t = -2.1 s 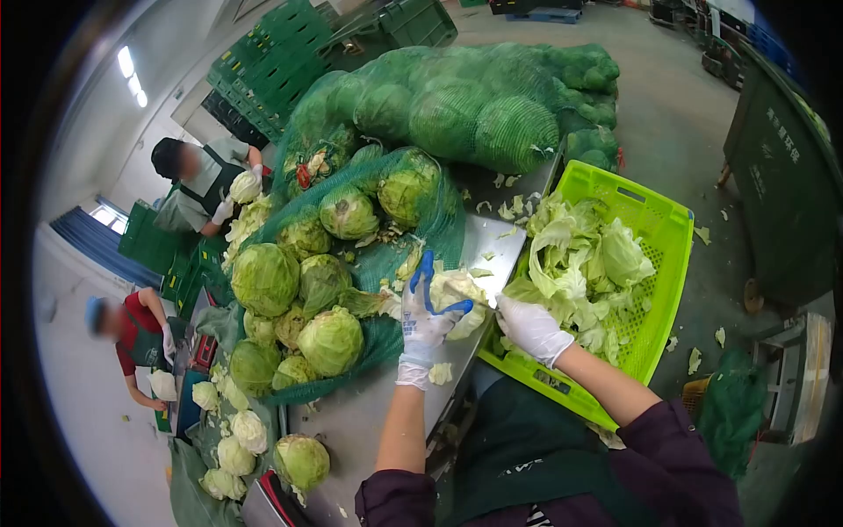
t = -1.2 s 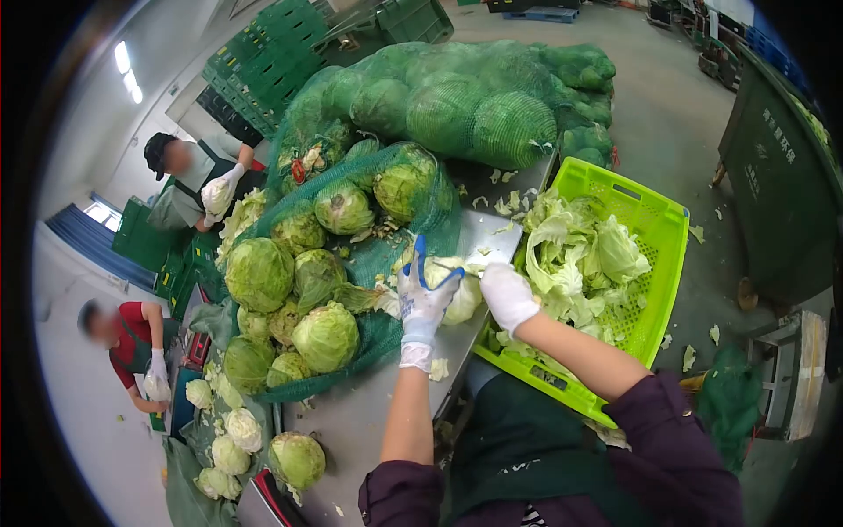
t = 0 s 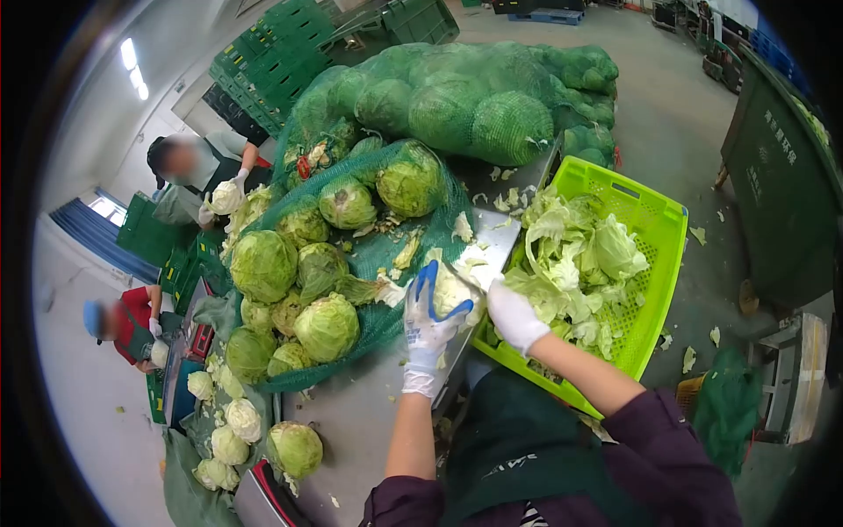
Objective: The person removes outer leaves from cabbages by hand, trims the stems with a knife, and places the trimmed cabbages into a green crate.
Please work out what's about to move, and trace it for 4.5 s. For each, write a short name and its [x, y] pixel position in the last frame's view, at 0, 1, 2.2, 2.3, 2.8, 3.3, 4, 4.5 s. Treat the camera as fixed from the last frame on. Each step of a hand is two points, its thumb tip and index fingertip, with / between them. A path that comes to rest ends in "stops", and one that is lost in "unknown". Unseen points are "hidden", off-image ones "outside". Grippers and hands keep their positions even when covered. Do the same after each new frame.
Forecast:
pale green cabbage: [452, 294] [406, 321] [273, 393] [233, 412] [199, 425] [188, 310] stops
round green cabbage: [295, 449] [295, 449] [295, 449] [295, 449] [295, 449] [307, 461] [364, 363] [465, 291]
small knife: [469, 282] [494, 250] [508, 256] [499, 273] [520, 263] [454, 368] [490, 329] [520, 296]
left hand: [465, 306]/[430, 265] [374, 340]/[378, 311] [264, 417]/[277, 377] [228, 435]/[235, 395] [205, 434]/[215, 421] [280, 467]/[279, 448] [332, 381]/[336, 359] [474, 300]/[444, 258]
right hand: [494, 302]/[498, 295] [484, 276]/[491, 271] [509, 282]/[522, 270] [508, 295]/[520, 296] [517, 287]/[527, 285] [469, 377]/[487, 385] [618, 283]/[621, 303] [524, 310]/[533, 304]

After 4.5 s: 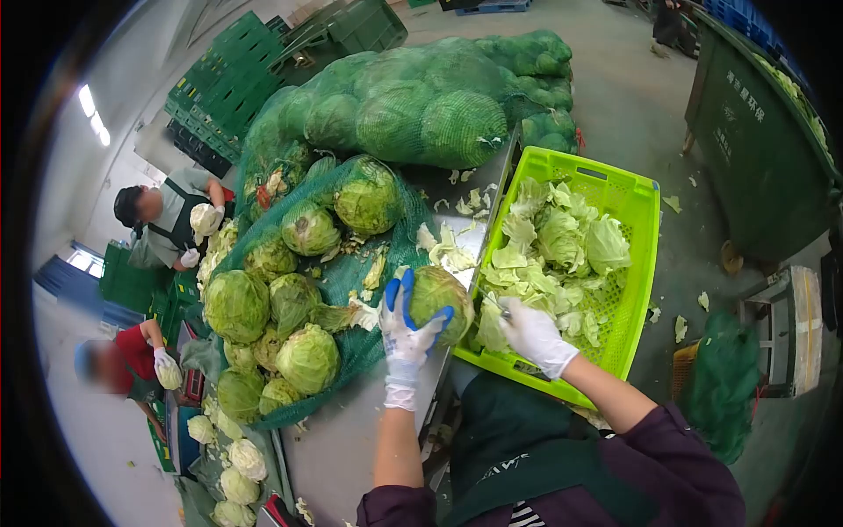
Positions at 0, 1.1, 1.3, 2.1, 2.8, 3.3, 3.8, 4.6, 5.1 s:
round green cabbage: [436, 306] [422, 294] [430, 298] [445, 288] [434, 289] [444, 296] [428, 307] [435, 305] [445, 307]
small knife: [493, 303] hidden hidden [491, 227] [453, 240] [454, 276] [459, 271] [466, 263] [467, 254]
left hand: [445, 315]/[409, 276] [410, 280]/[391, 261] [430, 287]/[397, 265] [443, 289]/[413, 255] [421, 289]/[393, 273] [436, 302]/[407, 276] [418, 319]/[385, 305] [439, 306]/[404, 280] [452, 309]/[419, 288]
right hand: [499, 317]/[507, 309] [472, 289]/[474, 286] [456, 297]/[464, 300] [502, 246]/[505, 233] [461, 257]/[471, 255] [465, 288]/[469, 253] [494, 231]/[509, 243] [467, 291]/[477, 265] [468, 259]/[479, 270]

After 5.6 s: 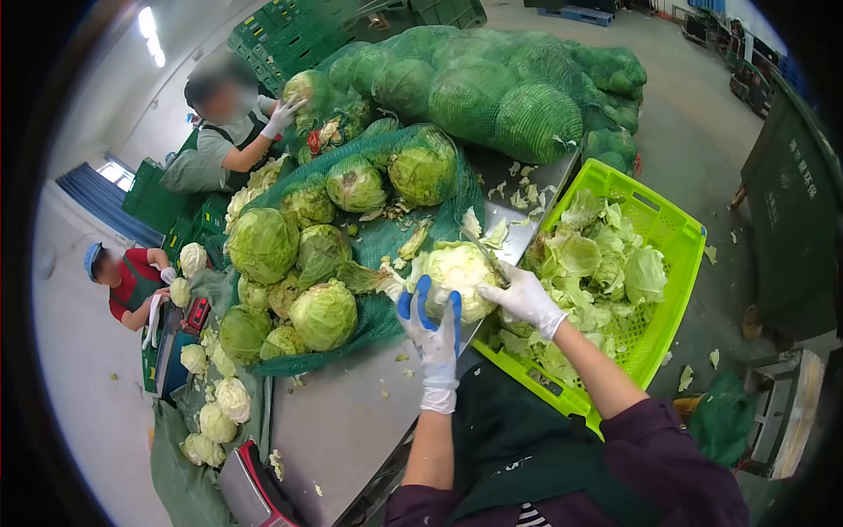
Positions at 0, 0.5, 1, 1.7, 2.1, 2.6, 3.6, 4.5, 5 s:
round green cabbage: [460, 281] [481, 277] [482, 279] [474, 289] [464, 286] [454, 296] [457, 317] [415, 326] [440, 319]
small knife: [491, 261] [501, 243] [483, 265] [538, 222] [492, 263] hidden hidden [544, 233] [460, 260]
left hand: [451, 299]/[416, 279] [492, 291]/[461, 260] [489, 289]/[453, 252] [476, 307]/[446, 273] [458, 300]/[446, 265] [453, 297]/[437, 272] [470, 336]/[443, 292] [414, 346]/[379, 317] [463, 333]/[422, 293]
right hand: [479, 287]/[499, 267] [511, 257]/[518, 271] [501, 277]/[511, 254] [534, 234]/[542, 240] [476, 299]/[498, 310] [478, 283]/[503, 251] [442, 276]/[462, 269] [544, 252]/[557, 249] [463, 284]/[472, 285]

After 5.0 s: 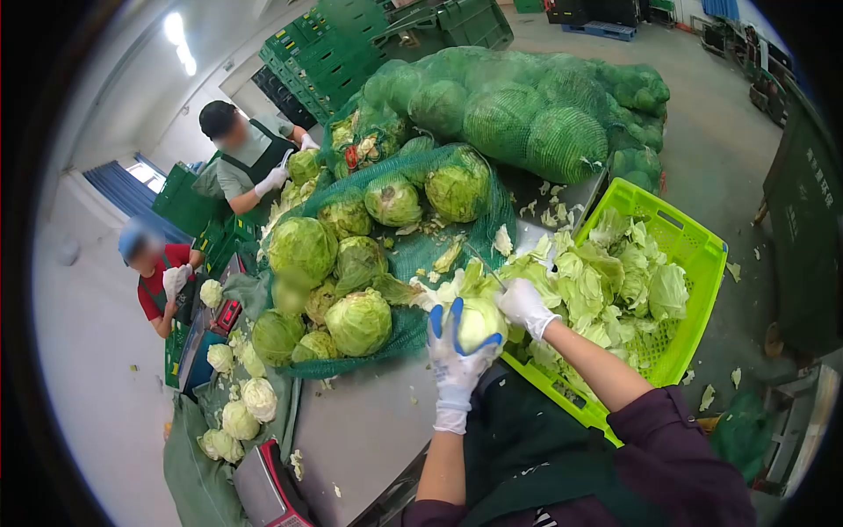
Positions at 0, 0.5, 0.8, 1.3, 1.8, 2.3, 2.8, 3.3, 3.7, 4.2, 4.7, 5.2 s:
round green cabbage: [473, 328] [448, 348] [470, 350] [476, 350] [483, 329] [489, 321] [463, 327] [456, 330] [431, 329] [441, 362] [276, 396] [220, 364]
small knife: [493, 274] [483, 309] [475, 335] [587, 252] [532, 282] [517, 289] [526, 281] [508, 302] [504, 305] [517, 304] [520, 293] [538, 277]
left hand: [494, 342]/[457, 303] [402, 363]/[437, 331] [445, 359]/[462, 327] [475, 358]/[488, 337] [450, 347]/[460, 312] [491, 338]/[462, 291] [464, 343]/[434, 307] [451, 347]/[424, 313] [405, 348]/[422, 322] [406, 382]/[430, 355] [254, 424]/[263, 394] [234, 358]/[238, 347]
right hand: [494, 297]/[503, 298] [586, 266]/[609, 244] [492, 363]/[489, 305] [572, 275]/[588, 240] [512, 312]/[513, 320] [503, 329]/[510, 323] [525, 299]/[537, 279] [514, 321]/[525, 297] [502, 341]/[528, 301] [507, 340]/[521, 299] [513, 317]/[518, 322] [532, 308]/[540, 295]

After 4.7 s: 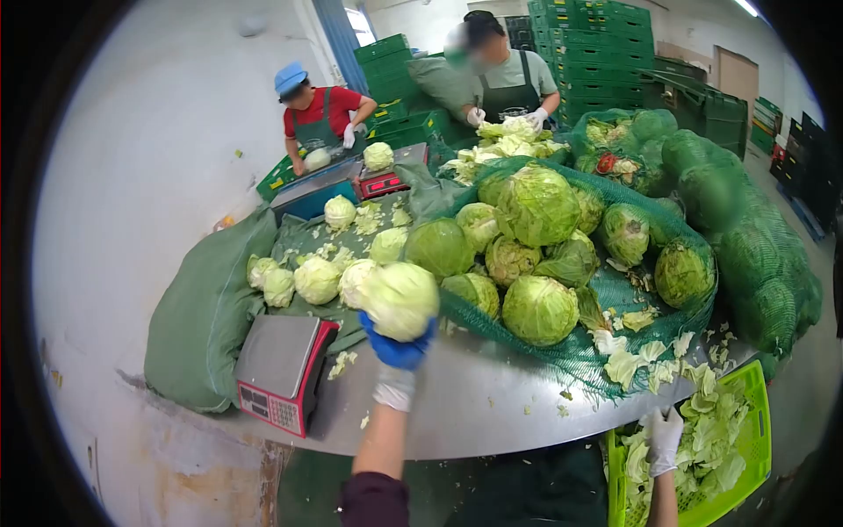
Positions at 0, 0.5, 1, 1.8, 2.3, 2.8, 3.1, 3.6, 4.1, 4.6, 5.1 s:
round green cabbage: [399, 300] [356, 224] [360, 234] stops
round green cabbage: [540, 310] [540, 310] [578, 346] [656, 393] [665, 409] [654, 370] [659, 383] [645, 376] [668, 379] [675, 382] [648, 382]
small knife: [673, 395] [688, 393] [701, 379] [700, 398] [665, 415] [667, 383] [663, 377] [657, 367] [674, 371] [692, 376] [728, 375]
left hand: [362, 312]/[395, 291] [387, 233]/[397, 226] [579, 370]/[587, 329] [661, 394]/[658, 359] [667, 416]/[673, 379] [668, 343]/[658, 328] [670, 373]/[668, 343] [636, 371]/[635, 337] [673, 377]/[686, 336] [689, 389]/[693, 351] [646, 390]/[646, 347]
right hand: [654, 408]/[652, 415] [668, 412]/[677, 406] [685, 390]/[684, 394] [685, 407]/[690, 396] [655, 443]/[658, 444] [663, 403]/[665, 401] [658, 419]/[659, 417] [648, 404]/[659, 376] [698, 381]/[702, 377] [690, 391]/[694, 387] [718, 384]/[708, 395]

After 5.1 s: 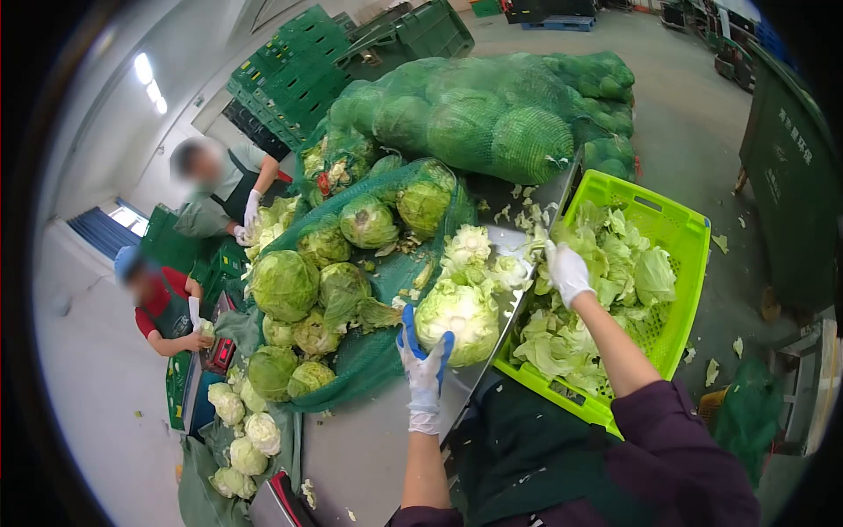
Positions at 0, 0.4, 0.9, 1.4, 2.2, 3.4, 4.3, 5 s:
round green cabbage: [457, 323] [469, 317] [457, 328] [469, 310] [503, 286] [501, 312] [483, 302] [502, 299]
small knife: [547, 227] [484, 307] [501, 282] hidden hidden [509, 254] [511, 261] [516, 248]
left hand: [451, 336]/[415, 309] [463, 314]/[435, 292] [446, 332]/[419, 309] [470, 338]/[443, 328] [493, 270]/[477, 258] [488, 308]/[470, 280] [463, 327]/[445, 313] [502, 282]/[481, 264]
right hand: [541, 246]/[549, 257] [496, 322]/[512, 304] [478, 311]/[508, 286] [482, 315]/[506, 278] [534, 255]/[545, 258] [501, 288]/[512, 267] [501, 302]/[510, 270] [524, 264]/[535, 283]

